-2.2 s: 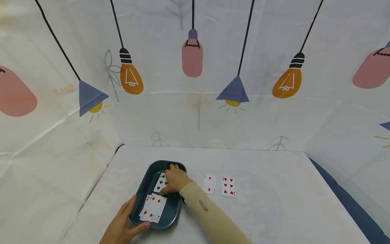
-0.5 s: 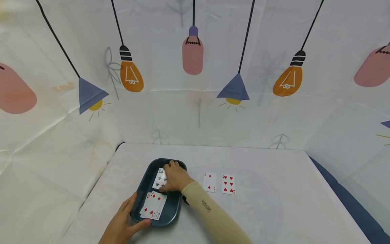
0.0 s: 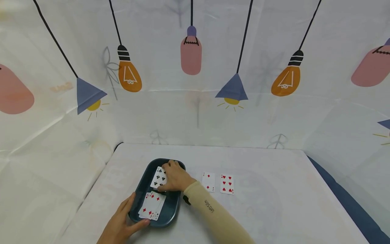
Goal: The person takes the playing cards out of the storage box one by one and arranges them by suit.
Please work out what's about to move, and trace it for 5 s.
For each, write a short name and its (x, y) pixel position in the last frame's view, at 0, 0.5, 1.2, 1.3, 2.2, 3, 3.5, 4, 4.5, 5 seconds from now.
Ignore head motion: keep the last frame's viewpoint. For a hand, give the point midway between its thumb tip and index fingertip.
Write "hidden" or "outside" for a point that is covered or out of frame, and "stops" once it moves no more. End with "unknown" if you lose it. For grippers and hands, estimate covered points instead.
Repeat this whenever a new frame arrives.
six of clubs playing card: (160, 178) (161, 177) (166, 176) (168, 175) (184, 175) (202, 180) (215, 182) (236, 183) (245, 186) (246, 186)
right hand: (159, 180) (160, 178) (164, 178) (165, 178) (183, 177) (203, 183) (216, 184) (237, 186) (246, 189) (247, 189)

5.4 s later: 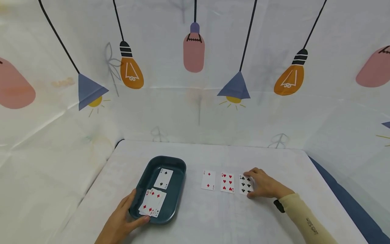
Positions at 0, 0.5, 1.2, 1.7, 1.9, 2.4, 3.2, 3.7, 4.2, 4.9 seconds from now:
right hand: (247, 188) (246, 182) (224, 175) (211, 176) (205, 177) (190, 175) (175, 173) (169, 174) (165, 175) (162, 175)

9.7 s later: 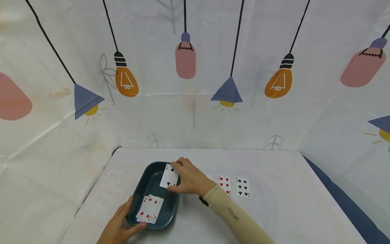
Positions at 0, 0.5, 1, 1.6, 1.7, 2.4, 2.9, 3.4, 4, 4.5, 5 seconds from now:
two of spades playing card: (169, 176) (181, 175) (197, 177) (209, 183) (211, 183) (227, 183) (243, 186) (257, 189) (262, 190) stops
right hand: (168, 178) (180, 177) (196, 179) (209, 186) (211, 187) (228, 186) (244, 190) (257, 193) (263, 193) (262, 193) (255, 189)

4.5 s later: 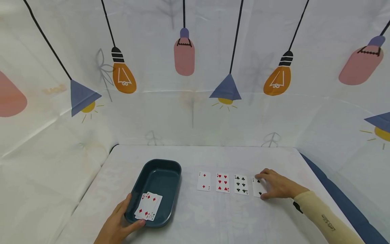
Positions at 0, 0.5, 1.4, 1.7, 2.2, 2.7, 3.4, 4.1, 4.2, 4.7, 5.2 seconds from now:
right hand: (260, 190) (253, 187) (216, 183) (195, 186) (181, 190) (162, 193) (154, 197) (148, 200) (147, 200) (142, 204) (144, 210)

